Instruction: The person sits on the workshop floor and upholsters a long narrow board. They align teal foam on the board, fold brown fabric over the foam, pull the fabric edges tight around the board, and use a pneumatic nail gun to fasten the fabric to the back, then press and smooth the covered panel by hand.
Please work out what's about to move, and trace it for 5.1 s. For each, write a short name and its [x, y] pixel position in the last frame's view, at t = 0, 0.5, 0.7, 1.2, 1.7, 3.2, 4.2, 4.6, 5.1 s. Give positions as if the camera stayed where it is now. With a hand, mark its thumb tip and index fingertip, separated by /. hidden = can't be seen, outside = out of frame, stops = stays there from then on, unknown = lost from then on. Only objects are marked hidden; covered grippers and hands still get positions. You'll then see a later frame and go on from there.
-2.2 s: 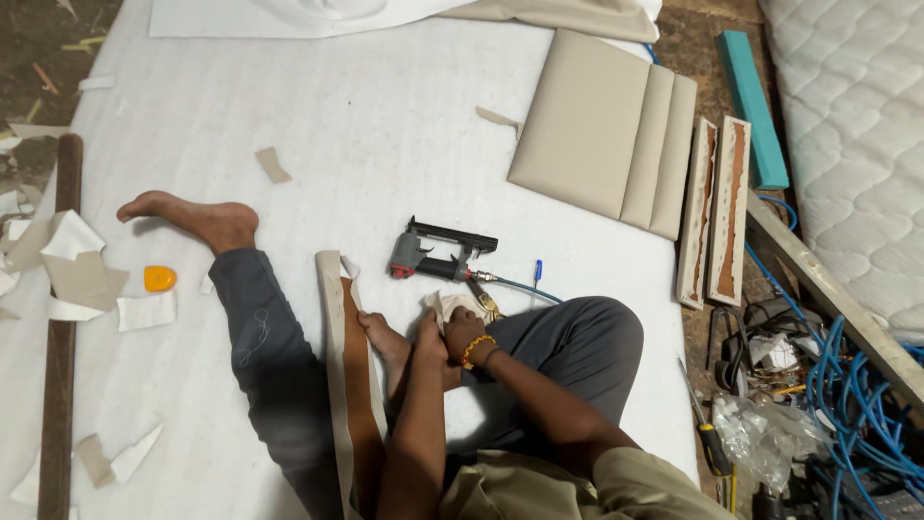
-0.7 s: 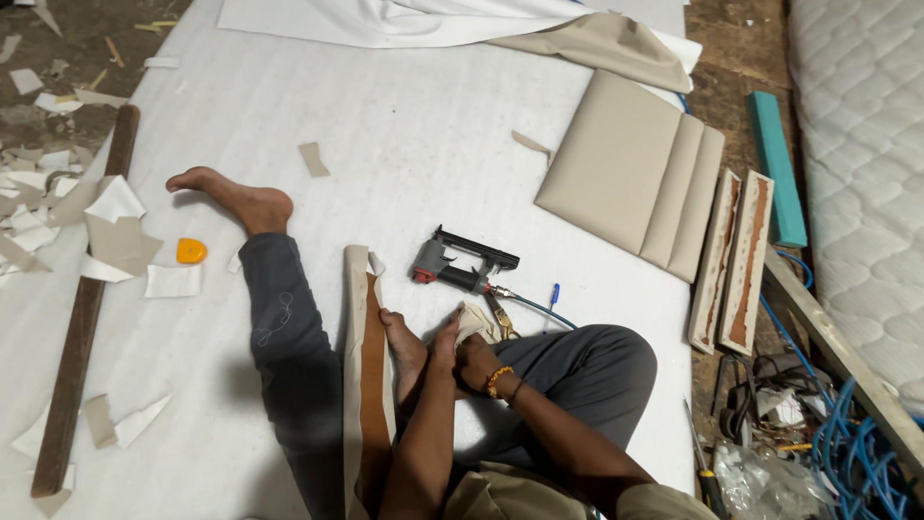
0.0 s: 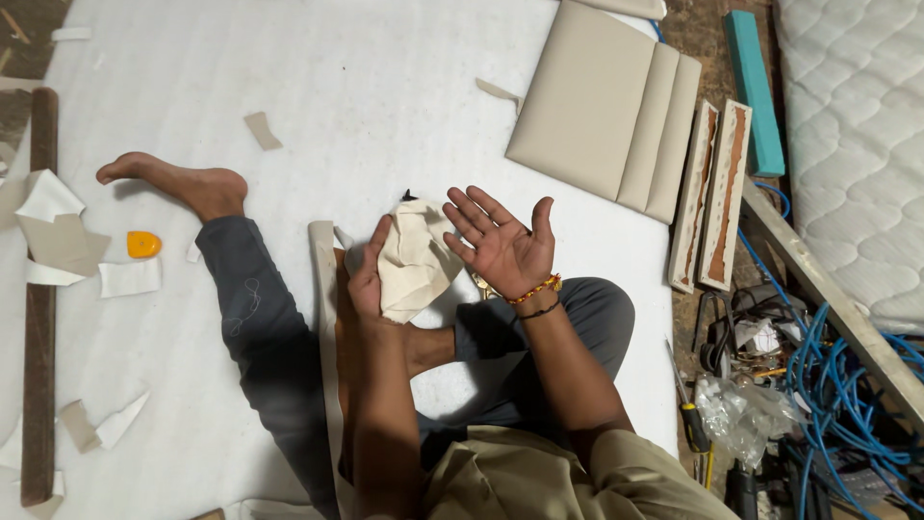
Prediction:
cream cloth rag: [414, 260] [422, 272] [422, 275] [408, 284] [402, 276] [408, 270] [410, 280] [413, 281] [422, 289]
left hand: [367, 244]/[389, 215] [411, 246]/[426, 217] [420, 250]/[435, 221] [411, 264]/[423, 238] [388, 264]/[385, 235] [395, 253]/[410, 256] [384, 251]/[401, 254] [407, 247]/[414, 261] [418, 240]/[424, 263]
right hand: [551, 195]/[469, 190] [474, 228]/[467, 211] [451, 266]/[471, 217] [415, 285]/[425, 256] [431, 289]/[439, 246] [398, 353]/[407, 272] [390, 321]/[393, 278] [407, 348]/[406, 285] [437, 361]/[417, 320]

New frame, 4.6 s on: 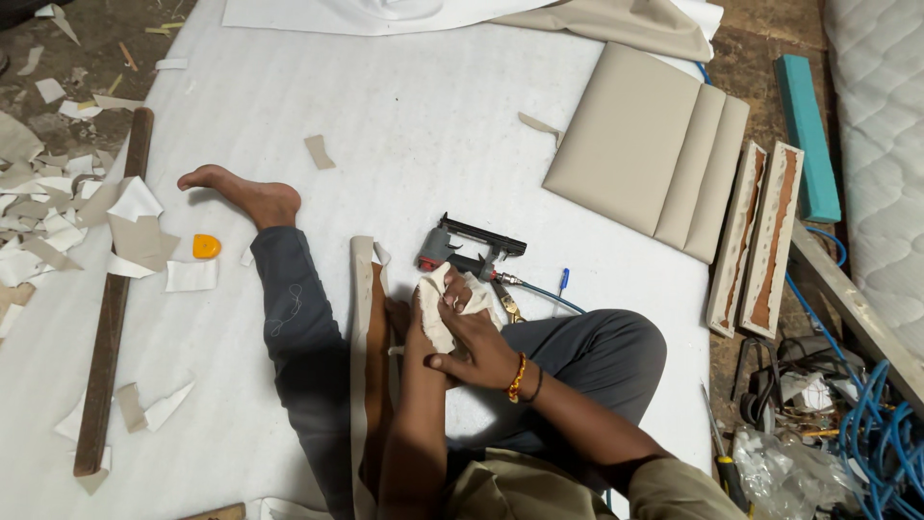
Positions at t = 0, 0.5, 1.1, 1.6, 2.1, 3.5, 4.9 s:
cream cloth rag: [445, 300] [453, 308] [453, 295] [445, 315] [442, 288] [481, 290] [469, 303]
left hand: [442, 267]/[448, 281] [453, 261]/[457, 284] [428, 247]/[456, 244] [431, 254]/[438, 284] [409, 255]/[452, 246] [489, 260]/[493, 262] [440, 245]/[441, 259]
right hand: [434, 364]/[438, 303] [462, 380]/[445, 338] [513, 267]/[456, 251] [439, 361]/[433, 310] [463, 316]/[458, 292] [498, 279]/[496, 287] [484, 301]/[476, 306]

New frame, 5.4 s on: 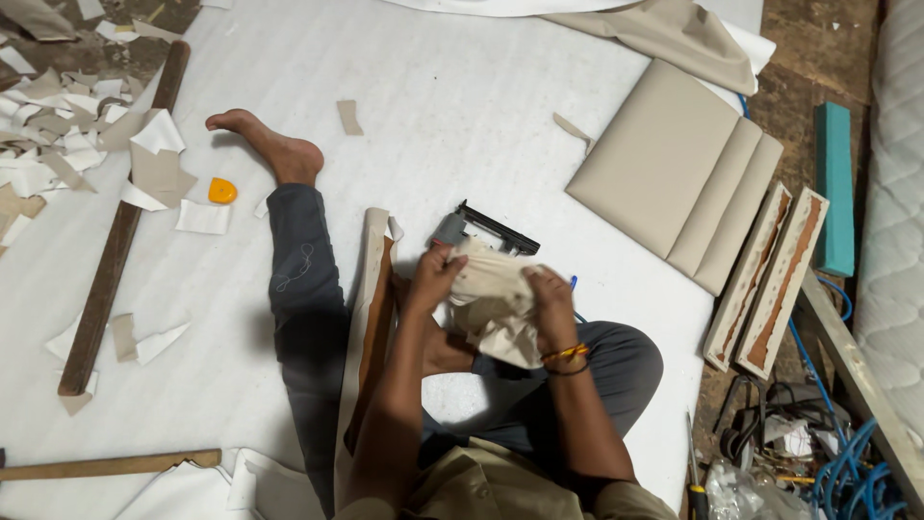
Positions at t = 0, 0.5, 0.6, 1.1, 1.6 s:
cream cloth rag: [495, 299] [474, 300] [475, 298] [484, 294] [496, 298]
left hand: [465, 256]/[469, 252] [444, 229]/[440, 228] [444, 220]/[441, 224] [436, 209]/[433, 239] [475, 248]/[477, 247]
right hand: [526, 271]/[520, 277] [490, 301]/[483, 301] [495, 297]/[487, 299] [532, 285]/[519, 288] [527, 282]/[516, 268]

